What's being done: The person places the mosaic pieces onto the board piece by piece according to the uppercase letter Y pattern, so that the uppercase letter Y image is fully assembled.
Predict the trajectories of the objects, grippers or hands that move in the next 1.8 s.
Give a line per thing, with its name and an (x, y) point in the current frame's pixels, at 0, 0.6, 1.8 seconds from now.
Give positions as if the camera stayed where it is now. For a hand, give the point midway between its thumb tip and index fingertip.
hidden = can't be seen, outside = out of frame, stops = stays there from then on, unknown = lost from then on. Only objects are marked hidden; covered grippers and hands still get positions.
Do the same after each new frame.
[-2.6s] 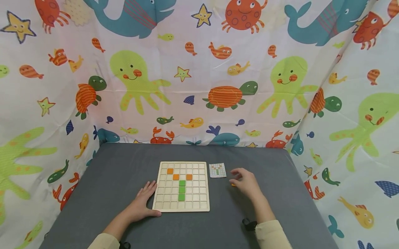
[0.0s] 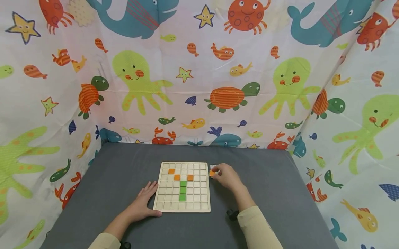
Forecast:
orange square mosaic tile: (212, 174) (202, 171) hidden
right hand: (213, 174) (203, 171) unknown

